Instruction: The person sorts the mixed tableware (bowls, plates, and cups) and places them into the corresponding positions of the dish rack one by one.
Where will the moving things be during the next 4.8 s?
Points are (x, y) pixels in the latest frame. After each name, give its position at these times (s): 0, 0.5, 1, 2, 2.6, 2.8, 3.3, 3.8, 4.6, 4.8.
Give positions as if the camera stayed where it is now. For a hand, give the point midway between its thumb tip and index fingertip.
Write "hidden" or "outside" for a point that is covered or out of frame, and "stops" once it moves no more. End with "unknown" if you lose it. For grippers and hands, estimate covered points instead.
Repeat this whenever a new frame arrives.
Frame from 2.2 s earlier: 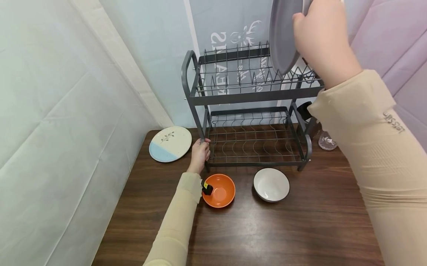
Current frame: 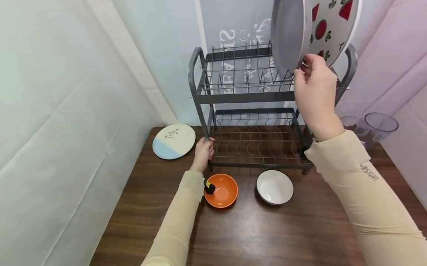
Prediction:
right hand: (306, 58) (305, 79) (307, 105) (342, 129) (334, 139) (332, 140) (330, 141) (330, 141) (328, 138) (327, 139)

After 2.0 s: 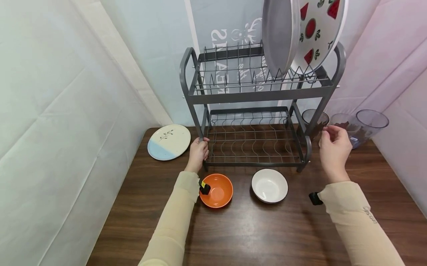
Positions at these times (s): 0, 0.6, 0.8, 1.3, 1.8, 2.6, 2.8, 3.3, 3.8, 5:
right hand: (334, 127) (326, 137) (325, 138) (323, 139) (323, 139) (321, 136) (320, 137) (318, 137) (317, 134) (312, 136)

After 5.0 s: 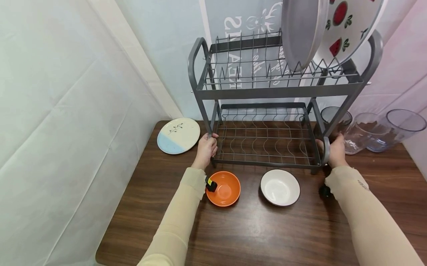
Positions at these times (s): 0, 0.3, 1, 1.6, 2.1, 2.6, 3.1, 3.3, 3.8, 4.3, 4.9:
dark smoky drinking glass: (332, 123) (332, 123) (332, 123) (332, 123) (332, 123) (334, 125) (335, 126) (337, 127) (342, 130) (354, 131) (361, 136)
right hand: (331, 136) (332, 135) (334, 132) (331, 133) (332, 133) (333, 134) (333, 136) (333, 136) (334, 140) (343, 140) (352, 144)

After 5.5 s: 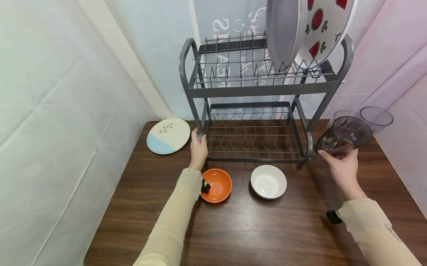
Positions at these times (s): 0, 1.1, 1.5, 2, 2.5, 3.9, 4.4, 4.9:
dark smoky drinking glass: (344, 137) (344, 149) (331, 152) (300, 165) (275, 178) (244, 176) stops
left hand: (204, 130) (205, 133) (207, 150) (235, 158) (265, 181) (240, 171) (231, 171) (228, 169)
right hand: (338, 144) (335, 155) (321, 161) (295, 173) (274, 186) (269, 196) (270, 196) (272, 190)

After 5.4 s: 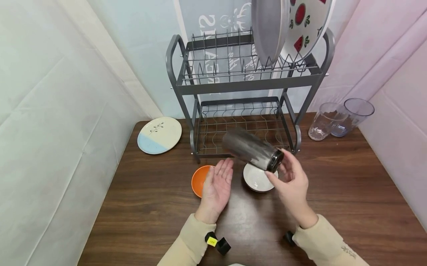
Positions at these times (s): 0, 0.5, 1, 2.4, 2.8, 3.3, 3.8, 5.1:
dark smoky drinking glass: (253, 150) (274, 128) (279, 123) (270, 113) (270, 112) stops
left hand: (220, 162) (186, 150) (181, 139) (197, 136) stops
right hand: (279, 163) (295, 135) (300, 125) (283, 103) (282, 99) (279, 99) (274, 91) (277, 91)

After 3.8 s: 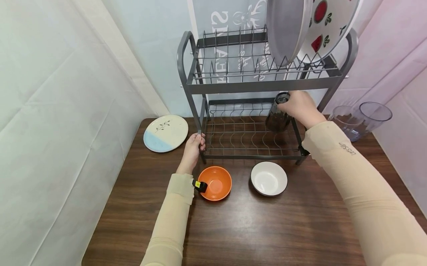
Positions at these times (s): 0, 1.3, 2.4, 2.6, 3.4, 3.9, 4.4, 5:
right hand: (287, 92) (290, 92) (291, 91) (291, 94) (294, 108) (298, 123) (301, 136) (294, 156)

